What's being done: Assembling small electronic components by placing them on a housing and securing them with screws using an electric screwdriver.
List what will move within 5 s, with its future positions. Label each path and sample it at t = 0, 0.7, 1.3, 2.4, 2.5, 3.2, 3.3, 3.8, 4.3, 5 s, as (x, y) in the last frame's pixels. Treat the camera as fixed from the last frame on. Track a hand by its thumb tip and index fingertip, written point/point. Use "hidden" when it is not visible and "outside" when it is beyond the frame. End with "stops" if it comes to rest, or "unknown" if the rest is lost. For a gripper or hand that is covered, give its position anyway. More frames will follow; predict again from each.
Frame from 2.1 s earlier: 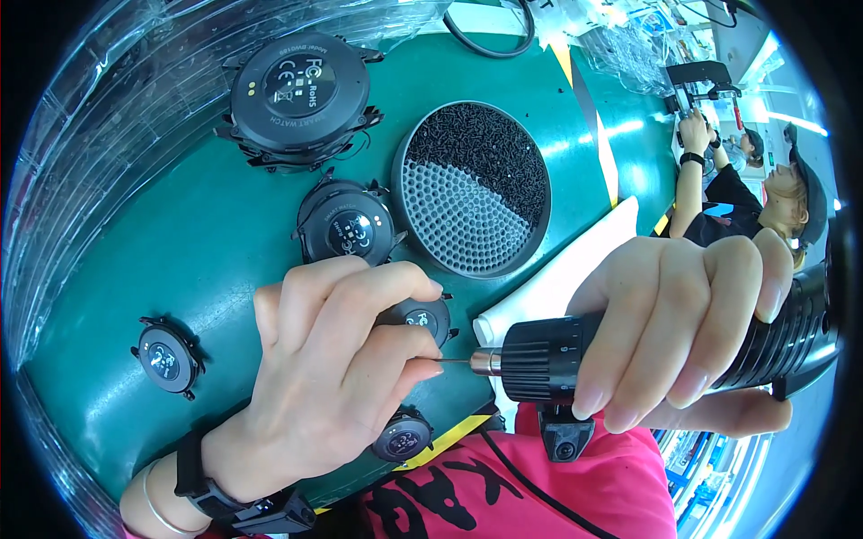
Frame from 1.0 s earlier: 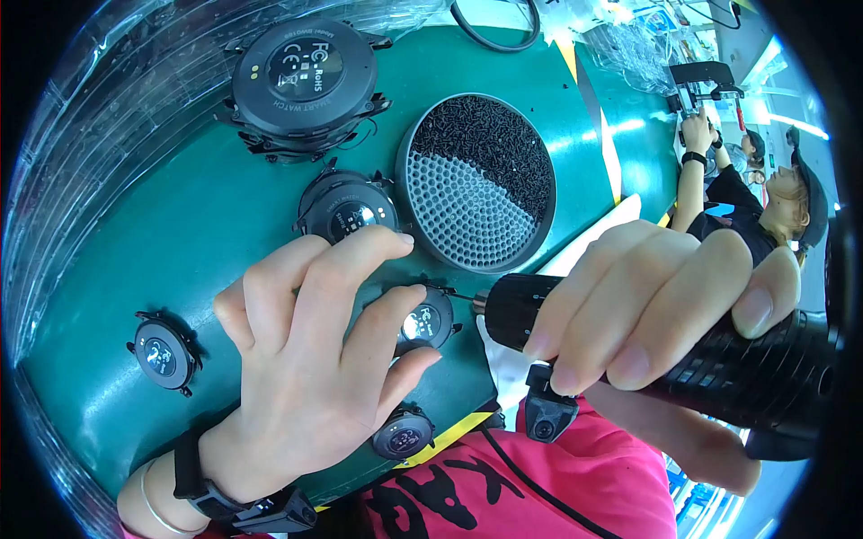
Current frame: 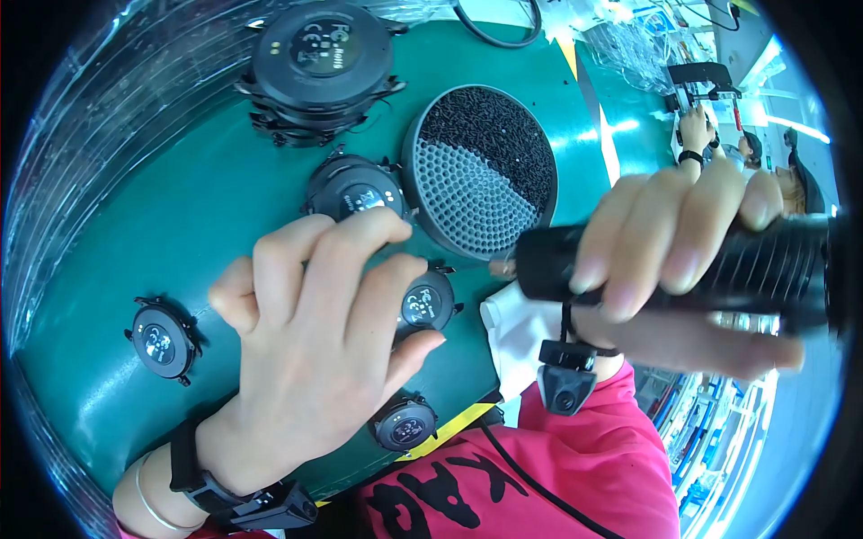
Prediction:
black electric screwdriver: (667, 267) (675, 219) (669, 281) (695, 209) (696, 207) (691, 218) (697, 239) (677, 304) (677, 314) (673, 320)
black round smartwatch housing: (419, 299) (440, 303) (416, 286) (357, 224) (348, 213) (342, 187) stops
black round smartwatch housing: (405, 424) (405, 424) (405, 424) (405, 424) (405, 424) (411, 307) (424, 296) stops
left hand: (405, 345)/(403, 284) (409, 346)/(452, 304) (390, 333)/(424, 284) (351, 301)/(382, 239) (339, 288)/(369, 221) (410, 350)/(427, 297) (412, 345)/(433, 290) (406, 333)/(427, 287) (416, 336)/(439, 287) (436, 354)/(433, 337)
right hand: (757, 440)/(774, 218) (776, 359)/(751, 160) (765, 440)/(769, 207) (786, 309)/(762, 145) (784, 304)/(760, 140) (764, 355)/(761, 167) (766, 374)/(768, 186) (753, 430)/(757, 224) (763, 433)/(757, 256) (785, 395)/(764, 250)

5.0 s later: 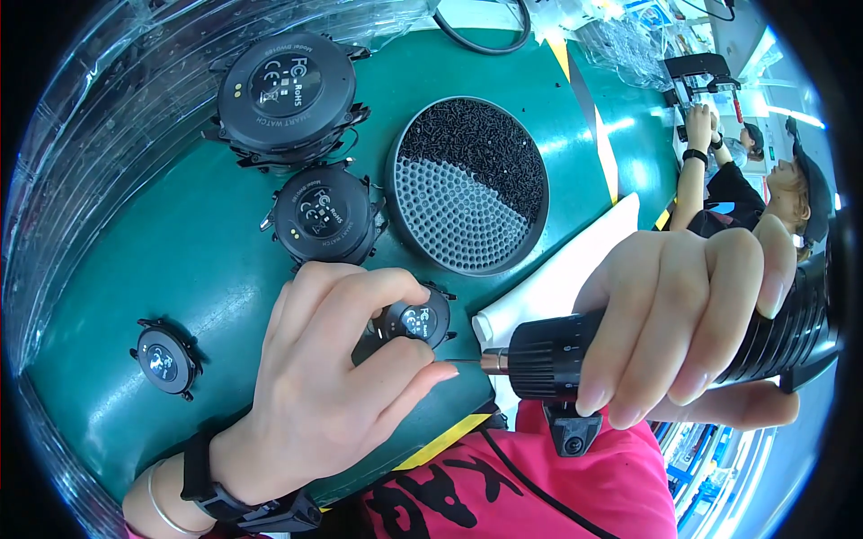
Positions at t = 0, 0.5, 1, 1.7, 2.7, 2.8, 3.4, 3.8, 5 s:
black electric screwdriver: (661, 350) (655, 358) (661, 352) (654, 333) (688, 214) (688, 213) (699, 231) (677, 305) (682, 229)
left hand: (423, 373)/(417, 359) (424, 382)/(421, 361) (438, 387)/(429, 358) (409, 360)/(422, 330) (408, 364)/(418, 310) (408, 363)/(418, 308) (413, 354)/(422, 311) (414, 349)/(423, 317) (400, 348)/(426, 306)
right hand: (779, 434)/(766, 276) (755, 462)/(755, 307) (769, 440)/(760, 281) (743, 469)/(753, 283) (772, 325)/(742, 141) (765, 329)/(747, 180) (779, 419)/(757, 183) (722, 483)/(740, 251) (758, 378)/(748, 165)

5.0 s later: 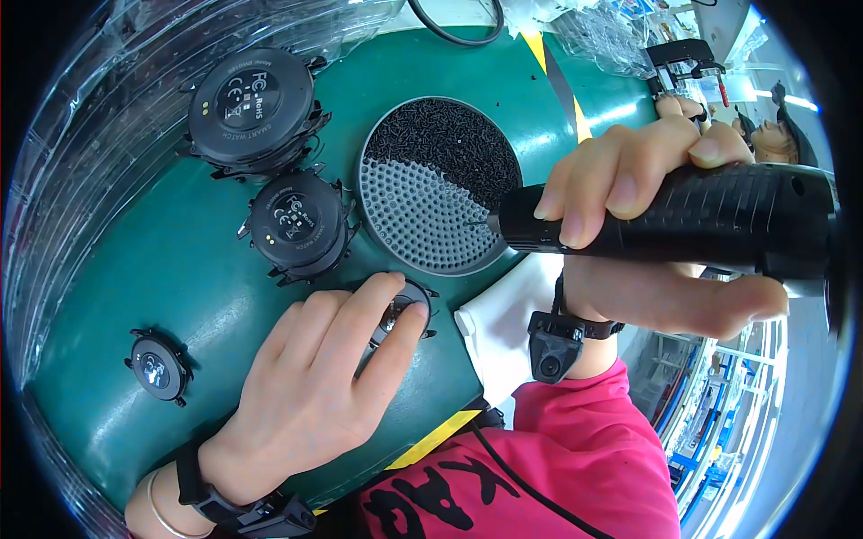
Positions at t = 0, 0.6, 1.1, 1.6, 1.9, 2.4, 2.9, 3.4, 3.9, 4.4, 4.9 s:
black electric screwdriver: (661, 218) (653, 304) (647, 303) (625, 354) (661, 269) (657, 218) (649, 315) (617, 399) (688, 214) (684, 200) (678, 245)
black round smartwatch housing: (398, 313) (403, 312) (404, 309) (405, 310) (405, 310) (400, 313) (401, 310) (400, 309) (336, 261) (276, 225) (276, 225)
black round smartwatch housing: (158, 367) (158, 367) (158, 367) (158, 367) (158, 367) (158, 367) (158, 367) (158, 367) (158, 367) (199, 398) (402, 336)
left hand: (381, 353)/(404, 310) (373, 355)/(411, 309) (372, 355)/(409, 309) (377, 355)/(410, 312) (381, 361)/(409, 314) (382, 365)/(406, 305) (383, 357)/(403, 297) (390, 354)/(400, 296) (331, 340)/(331, 276) (217, 405)/(187, 356) (392, 382)/(419, 357)
right hand: (753, 370)/(728, 145) (718, 483)/(735, 270) (725, 480)/(742, 249) (677, 524)/(698, 309) (773, 392)/(755, 196) (762, 351)/(717, 144) (750, 461)/(753, 259) (614, 486)/(673, 403) (784, 282)/(737, 143) (756, 316)/(697, 132) (776, 383)/(761, 186)

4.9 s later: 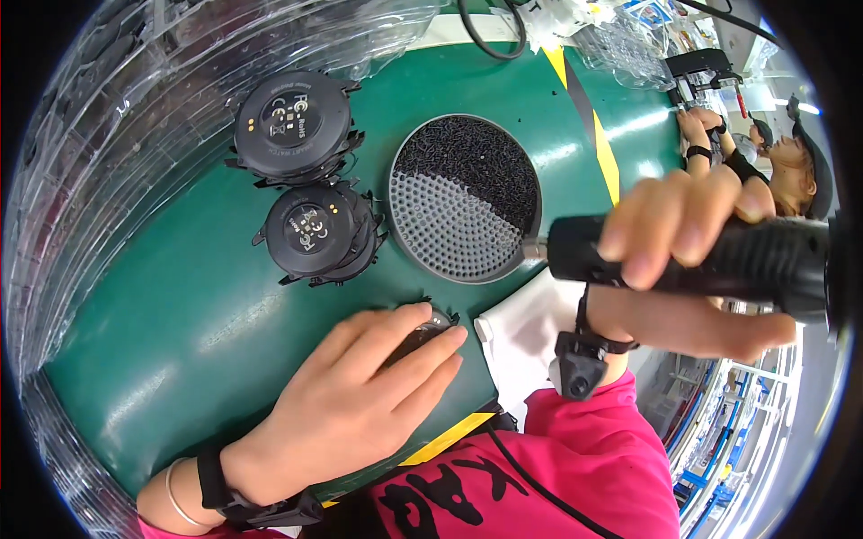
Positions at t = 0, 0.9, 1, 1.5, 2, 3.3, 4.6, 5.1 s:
black electric screwdriver: (681, 256) (631, 333) (626, 337) (588, 391) (623, 355) (673, 224) (639, 320) (629, 363)
black round smartwatch housing: (421, 337) (427, 324) (428, 321) (426, 318) (429, 320) (414, 332) (421, 322) (423, 321)
left hand: (409, 380)/(436, 358) (410, 388)/(421, 366) (413, 384)/(426, 368) (413, 390)/(421, 367) (415, 382)/(433, 366) (408, 382)/(433, 357) (400, 368)/(435, 335) (402, 374)/(436, 338)
right hand: (776, 394)/(759, 198) (680, 520)/(728, 278) (672, 524)/(726, 294) outside/(656, 351) (679, 527)/(700, 272) (780, 377)/(724, 141) (713, 471)/(708, 275) (639, 520)/(675, 339)

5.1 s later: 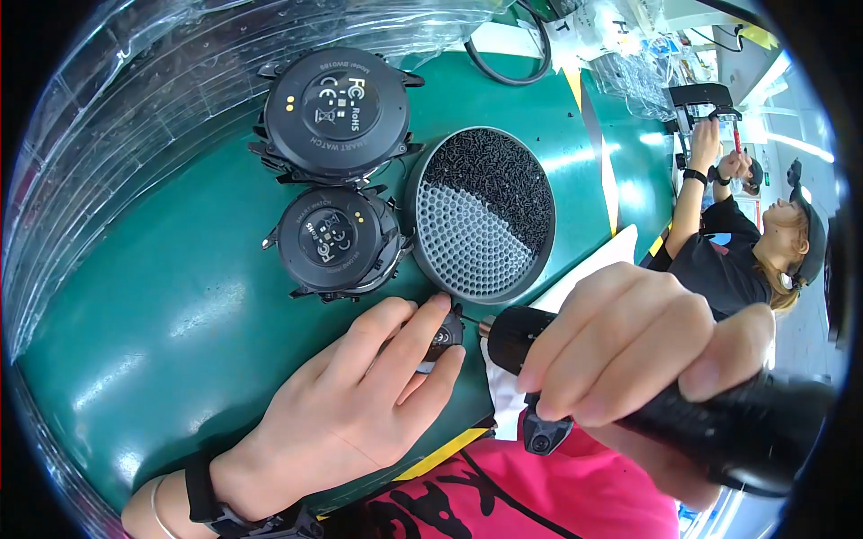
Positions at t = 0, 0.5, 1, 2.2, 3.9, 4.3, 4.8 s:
black electric screwdriver: (654, 391) (679, 268) (675, 267) (641, 404) (682, 260) (680, 265) (683, 350)
black round smartwatch housing: (433, 337) (413, 330) (422, 338) (430, 333) (422, 330) stops
left hand: (404, 389)/(443, 353) (401, 394)/(444, 349) (401, 382)/(442, 355) (406, 378)/(439, 345) (392, 375)/(435, 329) (394, 377)/(439, 329) (394, 370)/(428, 331)
right hand: (654, 524)/(701, 373) (764, 398)/(747, 224) (756, 407)/(744, 224) (672, 514)/(716, 362) (758, 382)/(732, 203) (757, 390)/(729, 208) (734, 475)/(746, 313)

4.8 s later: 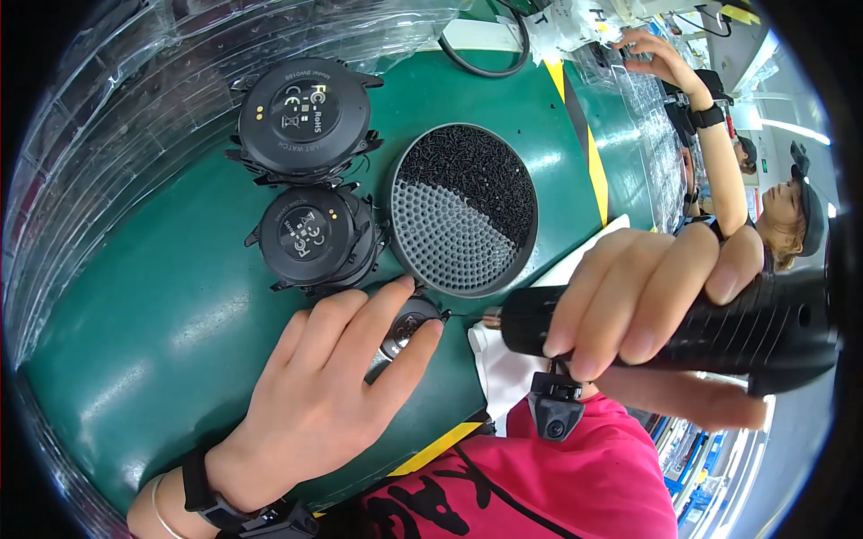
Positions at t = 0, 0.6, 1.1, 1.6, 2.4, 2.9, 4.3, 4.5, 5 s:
black electric screwdriver: (667, 327) (638, 372) (642, 352) (616, 450) (589, 70) (513, 77) (512, 97) (507, 99) (533, 91)
black round smartwatch housing: (410, 329) (399, 329) (401, 317) (393, 344) (415, 325) (413, 321) (424, 331) (474, 416) (474, 416)
left hand: (385, 366)/(417, 326) (372, 372)/(416, 331) (374, 368)/(419, 323) (374, 378)/(404, 336) (405, 351)/(430, 312) (404, 345)/(427, 306) (416, 364)/(441, 320) (479, 484)/(517, 396) unknown
right hand: (736, 456)/(729, 284) (697, 487)/(714, 322) (690, 480)/(709, 279) (588, 521)/(622, 437) (560, 89)/(602, 90) (494, 88)/(539, 78) (510, 101)/(517, 81) (505, 103)/(513, 81) (543, 103)/(561, 56)

